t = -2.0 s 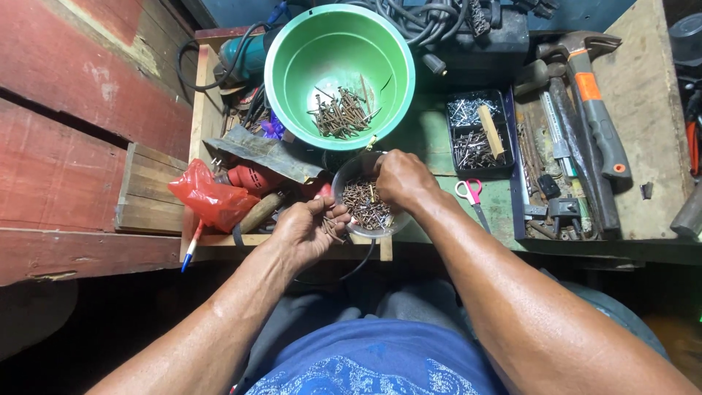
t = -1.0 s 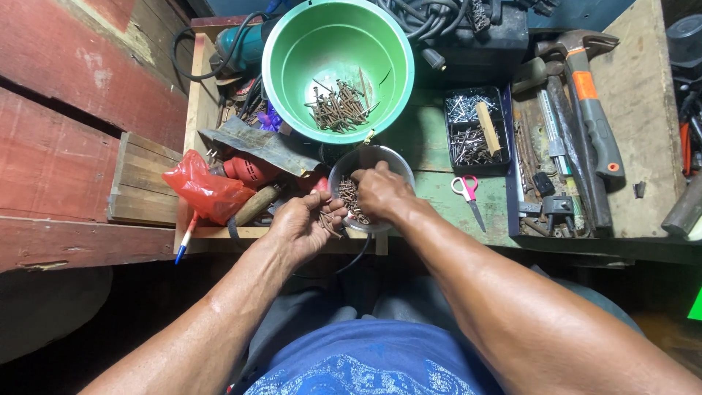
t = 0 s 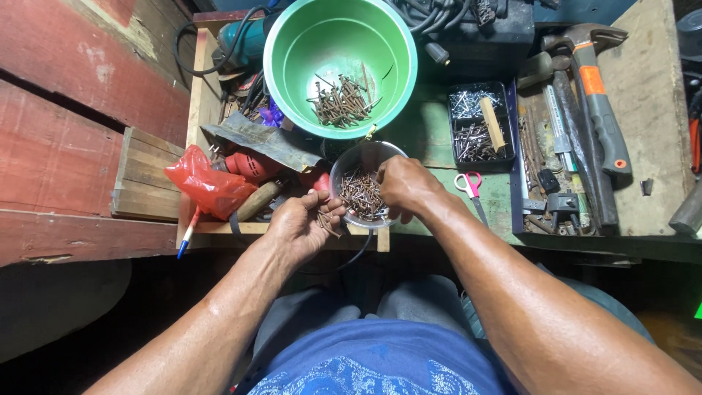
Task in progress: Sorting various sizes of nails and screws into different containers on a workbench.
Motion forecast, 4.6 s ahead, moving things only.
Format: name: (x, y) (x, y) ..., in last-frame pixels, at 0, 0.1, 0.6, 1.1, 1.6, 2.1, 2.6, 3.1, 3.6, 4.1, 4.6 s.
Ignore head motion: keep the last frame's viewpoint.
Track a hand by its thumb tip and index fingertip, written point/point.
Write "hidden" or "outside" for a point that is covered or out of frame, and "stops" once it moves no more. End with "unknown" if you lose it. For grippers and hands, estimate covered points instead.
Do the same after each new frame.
bunch of long rusty nails: (327, 224) (325, 224) (324, 226) (328, 220) (308, 220) (314, 225) (315, 228) (316, 230) (317, 231) (316, 237) (316, 239)
left hand: (316, 192)/(327, 193) (315, 192)/(326, 195) (315, 193)/(323, 196) (311, 183)/(332, 191) (303, 189)/(310, 199) (312, 195)/(325, 201) (313, 193)/(323, 201) (314, 193)/(325, 201) (318, 196)/(325, 202) (315, 205)/(324, 209) (317, 207)/(325, 210)
right hand: (392, 191)/(378, 182) (386, 188)/(369, 180) (371, 175)/(370, 181) (358, 176)/(356, 169) (356, 187)/(345, 178) (352, 189)/(338, 183) (349, 214)/(350, 172) (373, 165)/(369, 160) (362, 198)/(365, 176) (365, 173)/(359, 169) (365, 194)/(363, 196)

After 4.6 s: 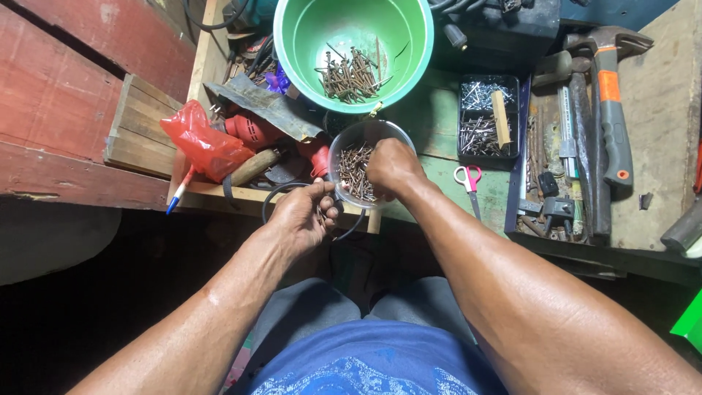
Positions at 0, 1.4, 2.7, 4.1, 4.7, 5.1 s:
bunch of long rusty nails: (320, 215) (316, 214) (329, 59) hidden hidden hidden
left hand: (325, 182)/(332, 186) (317, 182)/(328, 186) (312, 12)/(332, 30) (336, 167)/(331, 149) (345, 169)/(338, 155) (339, 163)/(334, 160)
right hand: (377, 175)/(374, 177) (341, 184)/(345, 176) (399, 148)/(398, 150) (382, 156)/(378, 166) (374, 164)/(383, 150) (376, 180)/(363, 170)

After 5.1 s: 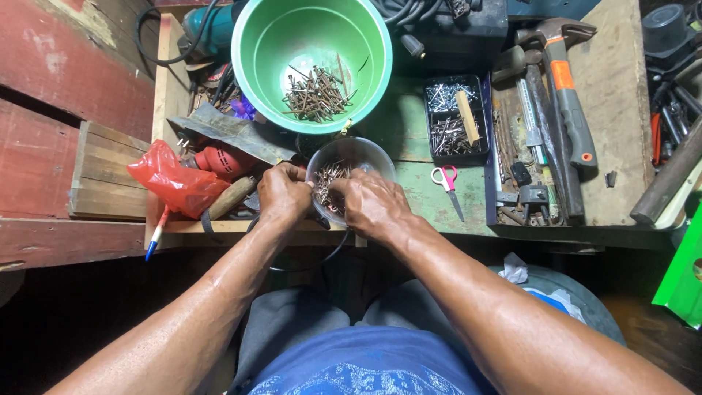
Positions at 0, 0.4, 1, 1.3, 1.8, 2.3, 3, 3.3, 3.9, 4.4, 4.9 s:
right hand: (346, 195)/(333, 187) (372, 190)/(367, 191) (345, 176)/(347, 175) (343, 166)/(344, 180) (348, 125)/(344, 141) (342, 179)/(336, 169) (329, 170)/(335, 167) (335, 172)/(339, 172) (354, 167)/(349, 168) (341, 171)/(342, 172) (325, 94)/(320, 86)

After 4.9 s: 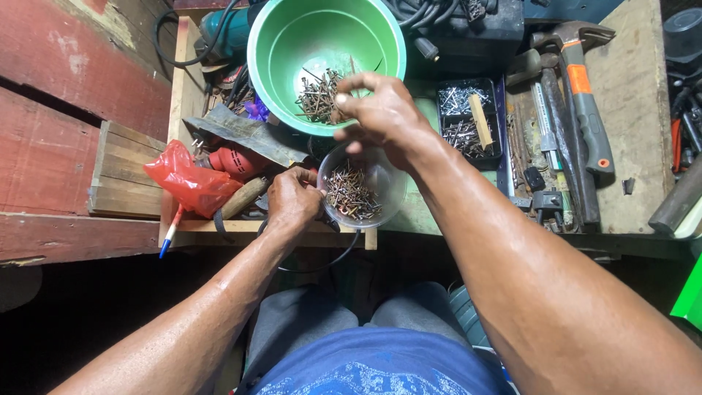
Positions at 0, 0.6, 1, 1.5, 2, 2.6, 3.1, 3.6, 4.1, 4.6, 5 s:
single rusty nail: hidden hidden hidden hidden hidden hidden hidden (358, 181) (361, 172) (352, 170) (357, 106)
left hand: (323, 189)/(316, 182) (324, 190)/(318, 181) (323, 189)/(320, 182) (324, 188)/(322, 184) (324, 189)/(320, 184) (324, 190)/(319, 183) (323, 188)/(321, 183) (322, 187)/(319, 180) (313, 181)/(312, 179) (344, 175)/(341, 180) (317, 193)/(310, 187)
right hand: (342, 98)/(338, 90) (341, 205)/(354, 174) (355, 193)/(358, 171) (359, 194)/(359, 172) (373, 177)/(365, 172) (375, 190)/(355, 176) (385, 179)/(372, 178) (363, 178)/(361, 181) (367, 167)/(363, 164) (358, 159)/(365, 159) (357, 112)/(359, 112)

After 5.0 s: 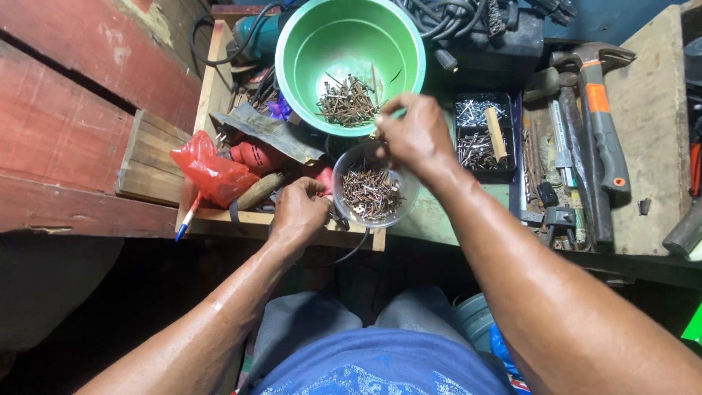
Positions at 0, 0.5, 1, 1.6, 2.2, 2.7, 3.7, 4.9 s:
left hand: (331, 195)/(324, 189) (338, 194)/(336, 197) (331, 190)/(329, 194) (332, 189)/(331, 194) (331, 188)/(330, 192) (330, 189)/(330, 193) (332, 187)/(330, 191) (331, 185)/(331, 187)
right hand: (375, 119)/(378, 119) (379, 193)/(376, 171) (362, 197)/(354, 173) (347, 206)/(355, 170) (378, 198)/(363, 185) (345, 199)/(348, 185) (368, 153)/(365, 155) (364, 219)/(360, 183)

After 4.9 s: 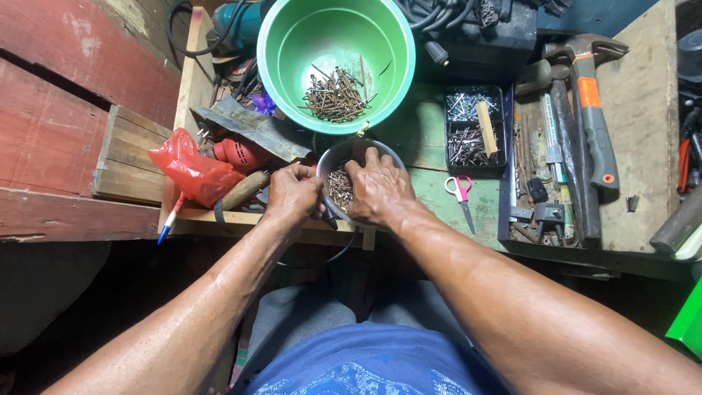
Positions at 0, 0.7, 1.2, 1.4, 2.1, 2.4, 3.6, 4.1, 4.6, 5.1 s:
clear round plastic tub of nails: (361, 182) (360, 178) (363, 177) (363, 177) (360, 177) (363, 179) (368, 172) (370, 184) (373, 180) (378, 181)
left hand: (322, 175)/(322, 178) (322, 176)/(322, 180) (322, 178)/(321, 180) (321, 179)/(321, 182) (322, 179)/(322, 180) (325, 180)/(321, 180) (323, 175)/(317, 170) (341, 151)/(343, 146) (339, 185)/(325, 180) (338, 178)/(335, 185)
right hand: (357, 210)/(352, 174) (369, 171)/(361, 162) (353, 192)/(354, 161) (361, 177)/(357, 161) (384, 176)/(370, 162) (374, 178)/(361, 166) (388, 156)/(386, 158) (358, 168)/(356, 175) (387, 130)/(386, 135) (374, 187)/(380, 166)

